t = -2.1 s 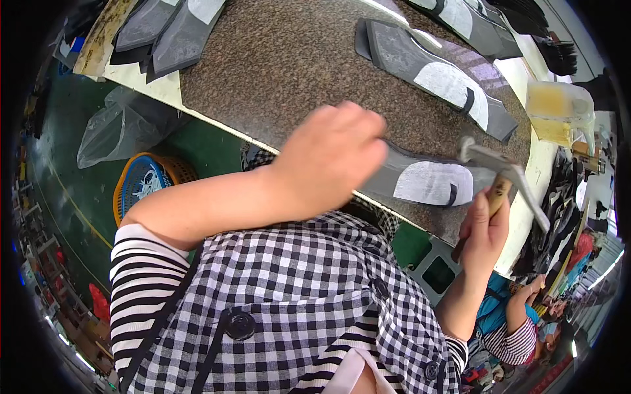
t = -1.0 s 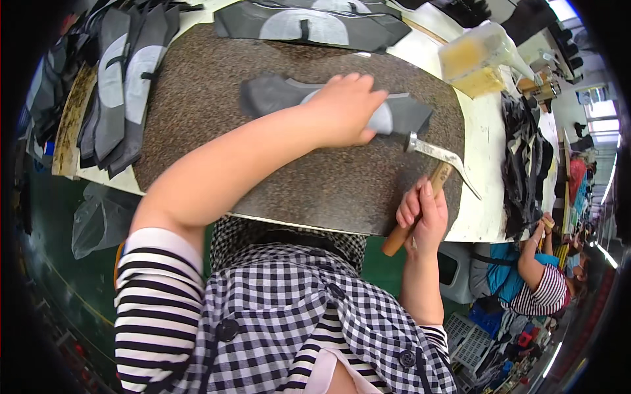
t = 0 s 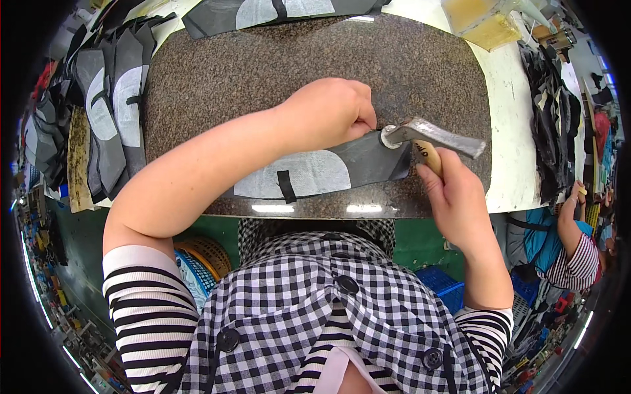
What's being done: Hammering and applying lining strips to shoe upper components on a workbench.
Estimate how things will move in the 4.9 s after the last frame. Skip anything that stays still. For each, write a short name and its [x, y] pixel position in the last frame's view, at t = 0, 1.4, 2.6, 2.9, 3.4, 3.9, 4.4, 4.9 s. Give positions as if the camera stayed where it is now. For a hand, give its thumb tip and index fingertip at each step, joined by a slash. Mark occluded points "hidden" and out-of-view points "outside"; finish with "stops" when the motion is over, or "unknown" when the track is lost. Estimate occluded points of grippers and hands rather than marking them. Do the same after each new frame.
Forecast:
wooden-handled metal hammer: [426, 151] [417, 143] [396, 147] [376, 158] [361, 165] [344, 161] [313, 176] [359, 131]
gray shoe upper with white patch: [292, 173] [300, 181] [297, 189] [296, 188] [298, 191] [289, 191] [283, 197] [326, 162]
left hand: [360, 129]/[367, 125] [346, 144]/[351, 132] [302, 164]/[306, 156] [295, 157]/[295, 151] [291, 166]/[290, 158] [266, 174]/[264, 166] [250, 188]/[253, 177] [289, 169]/[289, 164]
right hand: [424, 170]/[426, 149] [412, 160]/[418, 147] [382, 174]/[387, 163] [369, 177]/[373, 163] [357, 179]/[359, 160] [340, 180]/[343, 165] [313, 189]/[312, 172] [349, 158]/[351, 137]

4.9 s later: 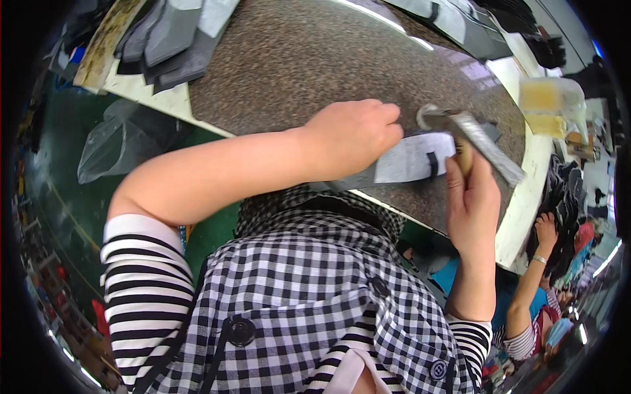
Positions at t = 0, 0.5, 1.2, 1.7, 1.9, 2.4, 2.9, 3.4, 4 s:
wooden-handled metal hammer: [463, 150] [443, 171] [427, 155] [414, 152] [416, 147] [423, 143] [422, 141] [500, 161] [499, 165]
gray shoe upper with white patch: [416, 158] [440, 160] [427, 157] [427, 153] [425, 153] [417, 157] [413, 161] [428, 154] outside
left hand: [378, 146]/[379, 142] [378, 142]/[396, 131] [350, 140]/[364, 132] [343, 131]/[348, 117] [347, 140]/[352, 127] [340, 151]/[351, 132] [331, 172]/[348, 146] [395, 170]/[411, 134] outside
right hand: [447, 165]/[452, 149] [435, 181]/[440, 167] [417, 172]/[421, 159] [408, 167]/[408, 148] [410, 165]/[408, 146] [406, 162]/[407, 147] [402, 160]/[405, 142] [494, 170]/[484, 167] [493, 173]/[483, 171]

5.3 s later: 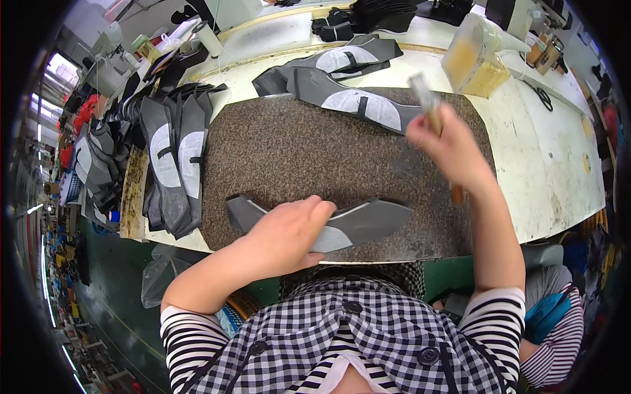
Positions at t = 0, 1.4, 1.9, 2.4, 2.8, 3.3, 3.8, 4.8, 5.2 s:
wooden-handled metal hammer: [434, 120] [423, 208] [419, 206] [418, 208] [410, 214] [400, 215] [399, 213] [406, 217] [388, 213]
gray shoe upper with white patch: [314, 230] [319, 231] [322, 235] [323, 237] [325, 244] [321, 249] [320, 247] [346, 238] [337, 239]
left hand: [319, 253]/[330, 209] [371, 210]/[373, 205] [366, 206]/[365, 195] [359, 216]/[367, 199] [349, 216]/[350, 209] [337, 216]/[332, 213] [328, 229]/[335, 220] [338, 231]/[342, 220] [324, 224]/[327, 217]
right hand: [409, 140]/[424, 128] [421, 220]/[420, 207] [416, 220]/[414, 208] [411, 220]/[413, 210] [404, 225]/[405, 214] [395, 229]/[395, 218] [387, 227]/[388, 217] [392, 230]/[394, 219] [383, 229]/[383, 214]

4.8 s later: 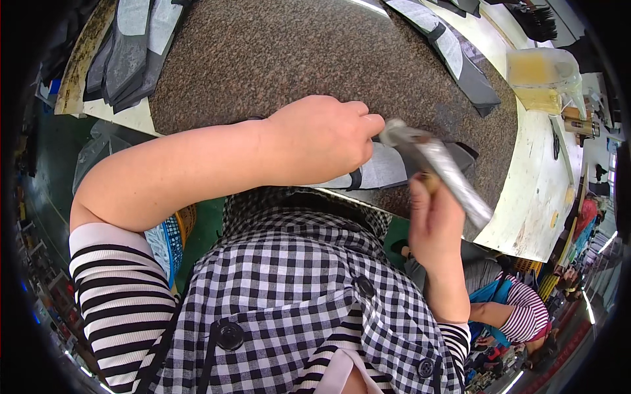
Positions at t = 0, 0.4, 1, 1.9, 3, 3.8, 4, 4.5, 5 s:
wooden-handled metal hammer: [431, 173] [415, 160] [383, 153] [421, 161] [383, 136] [376, 148] [393, 136] [482, 143] [487, 159]
gray shoe upper with white patch: [350, 167] [339, 165] [324, 165] [401, 155] [387, 152] [385, 152] [389, 153] [404, 150] outside
left hand: [342, 154]/[352, 142] [328, 139]/[336, 131] [296, 144]/[303, 135] [339, 139]/[352, 128] [316, 137]/[319, 125] [299, 154]/[312, 132] [298, 152]/[311, 133] [374, 169]/[402, 126] [155, 12]/[118, 5]
right hand: [410, 181]/[413, 167] [402, 175]/[406, 157] [374, 168]/[379, 155] [410, 169]/[415, 160] [376, 151]/[377, 136] [370, 159]/[372, 141] [374, 152]/[379, 140] [483, 149]/[469, 149] [485, 164]/[476, 163]

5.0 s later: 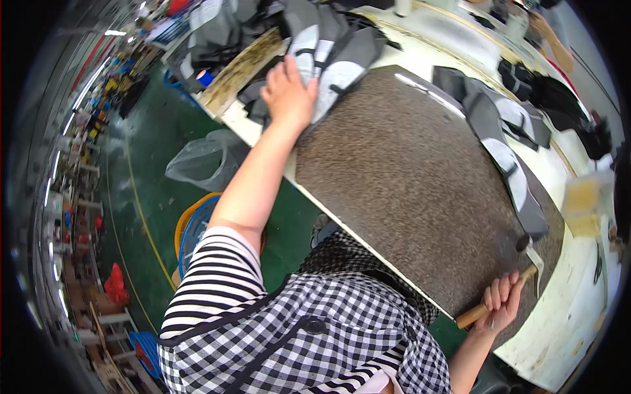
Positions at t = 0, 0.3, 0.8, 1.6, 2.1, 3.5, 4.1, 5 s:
wooden-handled metal hammer: [525, 276] [519, 261] [527, 276] [509, 264] [485, 286] [487, 269] [483, 271] [495, 270]
gray shoe upper with white patch: [507, 169] [507, 169] [424, 236] [418, 232] [400, 239] [404, 242] [401, 243] [410, 256]
left hand: [312, 81]/[284, 56] [465, 148]/[481, 122] [457, 263]/[461, 242] [466, 251]/[466, 248] [461, 249]/[462, 244] [442, 245]/[451, 242] [433, 245]/[435, 244] [436, 242]/[434, 238]
right hand: [522, 280]/[515, 278] [519, 271]/[507, 270] [508, 271]/[520, 248] [493, 266]/[499, 259] [477, 294]/[481, 287] [480, 279]/[485, 270] [469, 280]/[474, 271] [481, 276]/[485, 271]

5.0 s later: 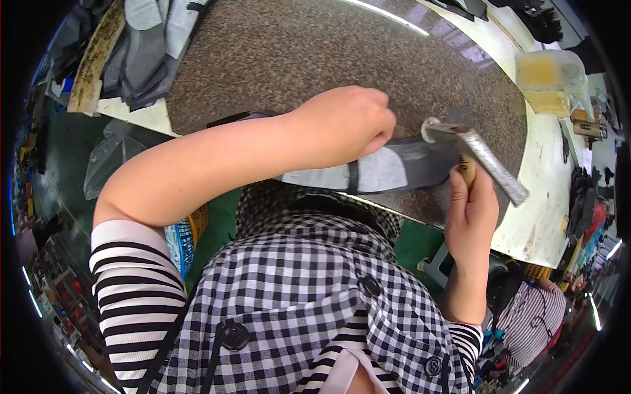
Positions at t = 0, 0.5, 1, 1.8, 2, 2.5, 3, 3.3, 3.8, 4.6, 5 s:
wooden-handled metal hammer: [466, 164] [451, 170] [438, 162] [405, 162] [406, 147] [400, 153] [452, 163] [444, 162] [419, 157] [413, 146] [399, 153]
gray shoe upper with white patch: [347, 169] [365, 166] [362, 166] [354, 168] [353, 166] [360, 170] [424, 161] [421, 162] [421, 156] [412, 159] [414, 156]
left hand: [377, 141]/[372, 136] [375, 144]/[378, 137] [361, 142]/[361, 137] [326, 142]/[336, 134] [321, 148]/[328, 144] [324, 150]/[328, 143] [368, 157]/[372, 149] [351, 158]/[365, 148] [335, 147]/[349, 134] [330, 153]/[332, 140] [327, 150]/[331, 130]
right hand: [450, 173]/[453, 165] [441, 181]/[445, 167] [426, 177]/[430, 163] [399, 170]/[403, 156] [394, 165]/[399, 152] [395, 168]/[401, 154] [436, 177]/[440, 162] [428, 177]/[435, 164] [409, 173]/[412, 161] [400, 166]/[404, 147] [392, 167]/[396, 154]

